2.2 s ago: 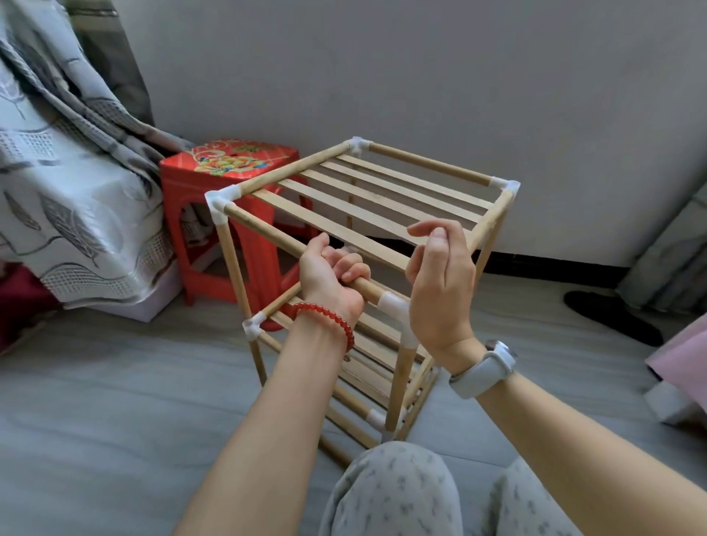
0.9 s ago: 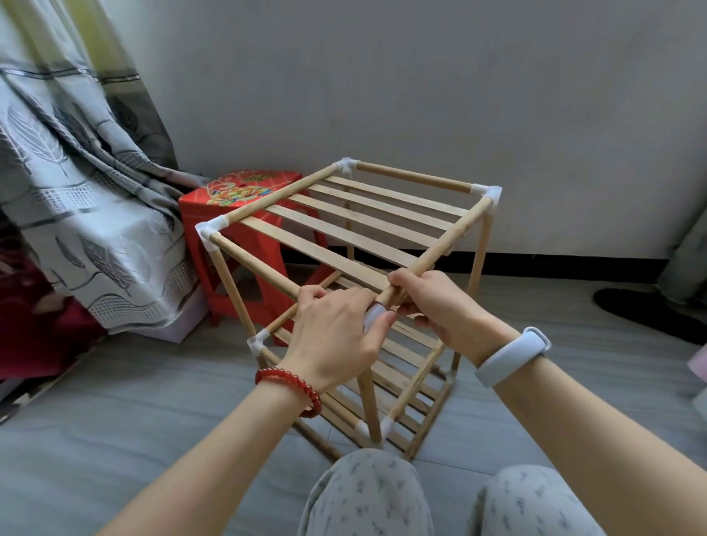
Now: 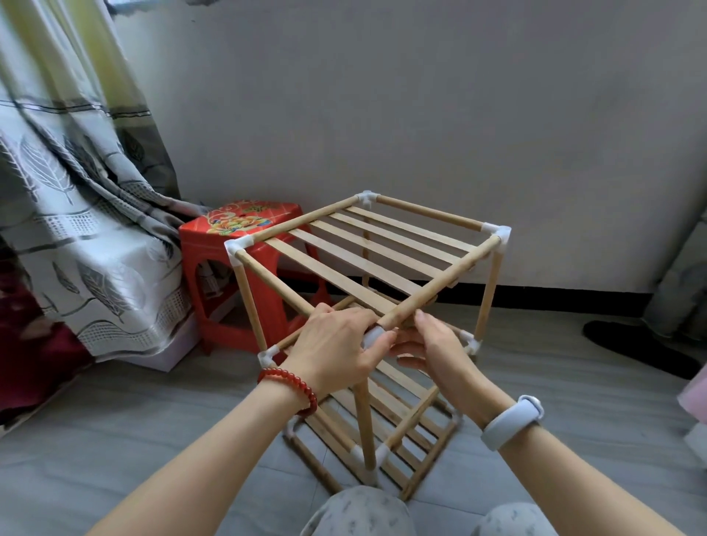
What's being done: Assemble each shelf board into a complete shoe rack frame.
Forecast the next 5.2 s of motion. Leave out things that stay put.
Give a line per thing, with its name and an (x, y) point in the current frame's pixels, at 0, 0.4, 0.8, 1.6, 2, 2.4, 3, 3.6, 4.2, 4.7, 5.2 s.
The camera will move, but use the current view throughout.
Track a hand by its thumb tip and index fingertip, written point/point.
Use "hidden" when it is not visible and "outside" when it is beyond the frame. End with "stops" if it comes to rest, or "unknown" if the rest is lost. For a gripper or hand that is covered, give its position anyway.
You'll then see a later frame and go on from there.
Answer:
wooden slatted shoe rack: (367, 332) (379, 333) (359, 328) (369, 363) (412, 363) (458, 362) (471, 355) (471, 359) stops
left hand: (395, 327)/(380, 333) (423, 271)/(402, 286) (352, 216)/(343, 246) (269, 356)/(282, 378) (376, 435)/(389, 433) (487, 435)/(491, 433) (523, 457)/(514, 445) (517, 456)/(509, 448) (524, 457)/(507, 452) (523, 458)/(510, 455) (537, 463)/(501, 461)
right hand: (407, 315)/(385, 325) (382, 362)/(379, 359) (366, 312)/(361, 309) (348, 371)/(332, 370) (449, 398)/(428, 401) (567, 419)/(546, 415) (564, 412)/(554, 430) (557, 413)/(557, 433) (545, 417)/(546, 433) (549, 422)/(547, 438) (547, 428)/(528, 441)

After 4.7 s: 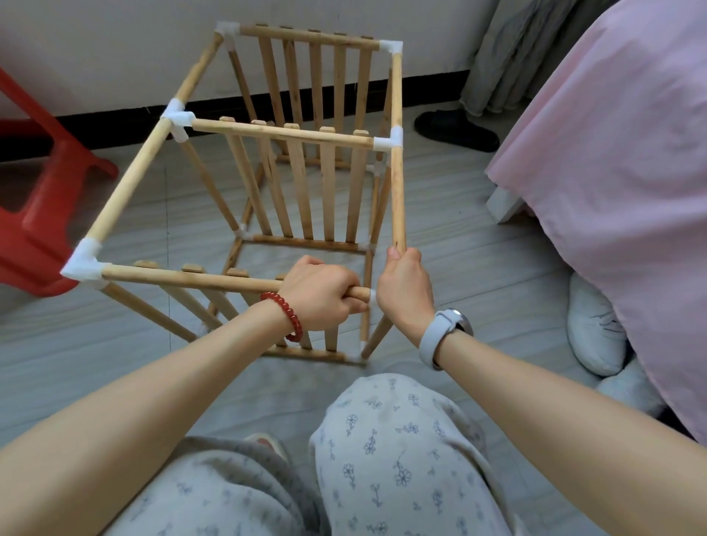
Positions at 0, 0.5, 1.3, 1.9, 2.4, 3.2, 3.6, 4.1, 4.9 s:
wooden slatted shoe rack: (293, 193) (297, 195) (331, 181) (344, 186) (343, 188) (345, 189) (340, 192) (328, 193) (336, 185)
left hand: (370, 293)/(357, 295) (384, 295)/(349, 303) (443, 279)/(433, 277) (438, 281)/(421, 284) (438, 285)/(419, 303) (429, 283)/(411, 301) (390, 306)/(401, 276) (390, 296)/(369, 287) (451, 203)/(447, 233)
right hand: (392, 243)/(392, 260) (390, 250)/(373, 271) (452, 239)/(449, 257) (452, 233)/(444, 255) (440, 251)/(432, 271) (437, 253)/(425, 274) (431, 267)/(427, 280) (445, 268)/(433, 279) (442, 259)/(436, 279)

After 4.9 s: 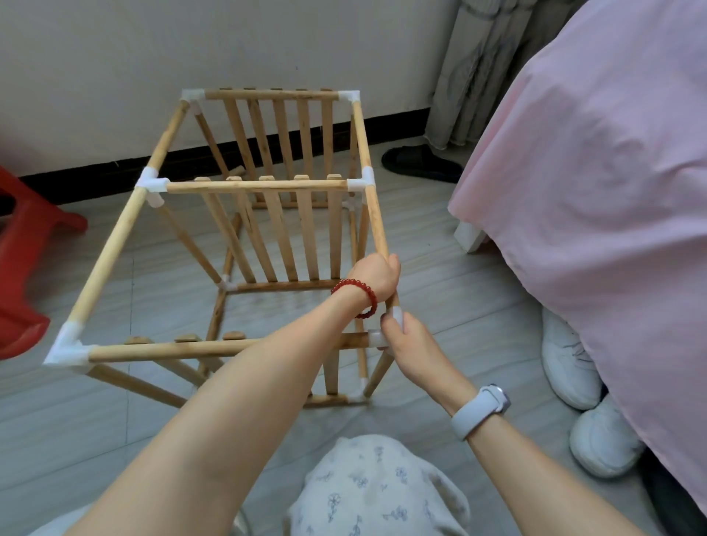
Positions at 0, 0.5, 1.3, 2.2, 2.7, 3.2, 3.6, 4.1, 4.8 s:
wooden slatted shoe rack: (271, 241) (265, 246) (255, 243) (262, 247) (255, 241) (244, 261) (224, 242) (262, 157) (268, 167)
left hand: (393, 249)/(389, 280) (325, 356)/(305, 351) (335, 351)/(297, 350) (318, 353)/(302, 357) (325, 344)/(303, 347) (251, 310)/(229, 302) (203, 11)/(188, 12) outside outside
right hand: (381, 310)/(377, 330) (381, 311)/(386, 331) (373, 282)/(385, 297) (376, 275)/(378, 300) (377, 276)/(370, 294) (374, 271)/(363, 292) outside outside outside

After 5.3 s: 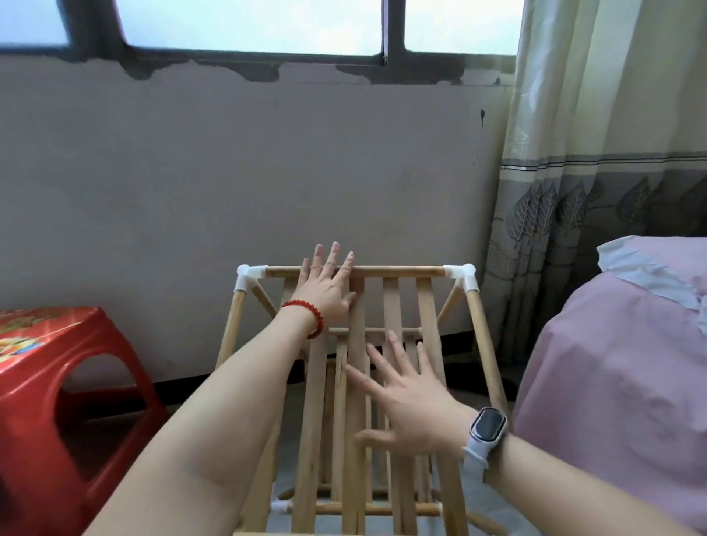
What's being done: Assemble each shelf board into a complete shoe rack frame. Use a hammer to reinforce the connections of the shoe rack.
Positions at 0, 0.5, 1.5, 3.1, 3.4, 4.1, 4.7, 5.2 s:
wooden slatted shoe rack: (359, 403) (357, 381) (400, 451) (313, 467) (313, 467) (313, 467) (313, 467) (410, 411)
small wooden mallet: hidden hidden hidden (292, 393) (289, 398) (193, 470) (177, 437) (313, 309)
left hand: (352, 288)/(349, 249) (298, 434)/(306, 369) (320, 377)/(331, 335) (238, 484)/(230, 470) (239, 483)/(231, 470) (179, 491)/(166, 490) (184, 400)/(184, 388) (293, 378)/(301, 374)
right hand: (350, 428)/(341, 358) (351, 420)/(347, 365) (397, 379)/(380, 336) unknown

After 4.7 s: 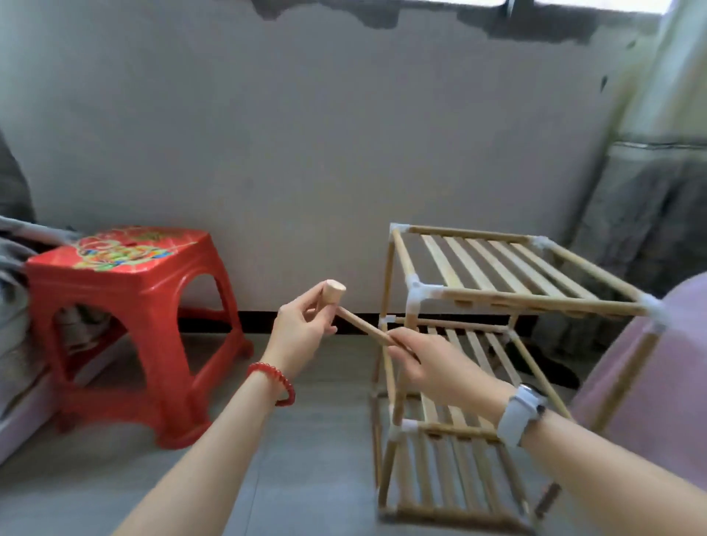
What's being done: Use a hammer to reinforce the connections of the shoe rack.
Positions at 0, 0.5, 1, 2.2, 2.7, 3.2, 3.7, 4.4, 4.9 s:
wooden slatted shoe rack: (486, 370) (478, 367) (486, 373) (493, 368) (520, 380) (513, 372) (501, 360) (495, 356) (493, 357)
small wooden mallet: (356, 317) (506, 220) (478, 259) (479, 231) (445, 294) (485, 266) (463, 204) (433, 258) (436, 189)
left hand: (338, 298)/(347, 285) (425, 299)/(428, 299) (421, 303)/(424, 301) (418, 308)/(419, 306) (406, 241)/(434, 288) (416, 244)/(425, 232) (425, 306)/(416, 263) (420, 307)/(417, 269) (425, 313)/(429, 307)
right hand: (385, 345)/(379, 344) (524, 264)/(507, 257) (502, 283)/(489, 281) (494, 282)/(486, 283) (453, 308)/(455, 320) (470, 271)/(468, 220) (442, 190)/(457, 193) (401, 258)/(408, 242) (413, 172)/(422, 175)

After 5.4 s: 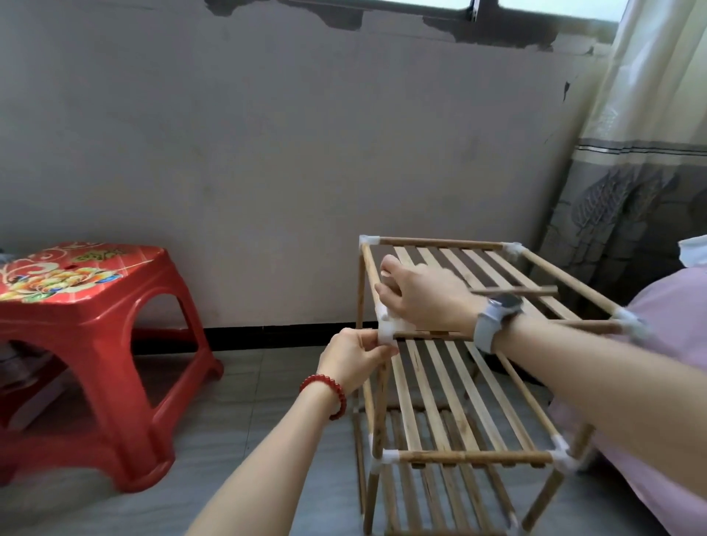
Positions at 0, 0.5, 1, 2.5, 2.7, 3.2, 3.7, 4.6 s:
wooden slatted shoe rack: (470, 387) (471, 387) (476, 384) (428, 386) (420, 383) (417, 387) (415, 389) (420, 394)
small wooden mallet: (442, 290) (430, 222) (457, 276) (595, 323) (652, 288) (661, 353) (658, 320) (635, 374)
left hand: (398, 345)/(403, 342) (399, 347)/(405, 347) (389, 346)/(380, 340) (515, 341)/(498, 329) (510, 335)/(489, 336) (510, 336)/(487, 333) (502, 342)/(487, 342) (482, 347)/(481, 327)
right hand: (372, 286)/(378, 276) (409, 204)/(419, 212) (393, 246)/(403, 242) (551, 294)/(559, 292) (593, 245)/(608, 245) (590, 273)/(600, 280) (568, 262)/(584, 263) (532, 330)/(542, 320)

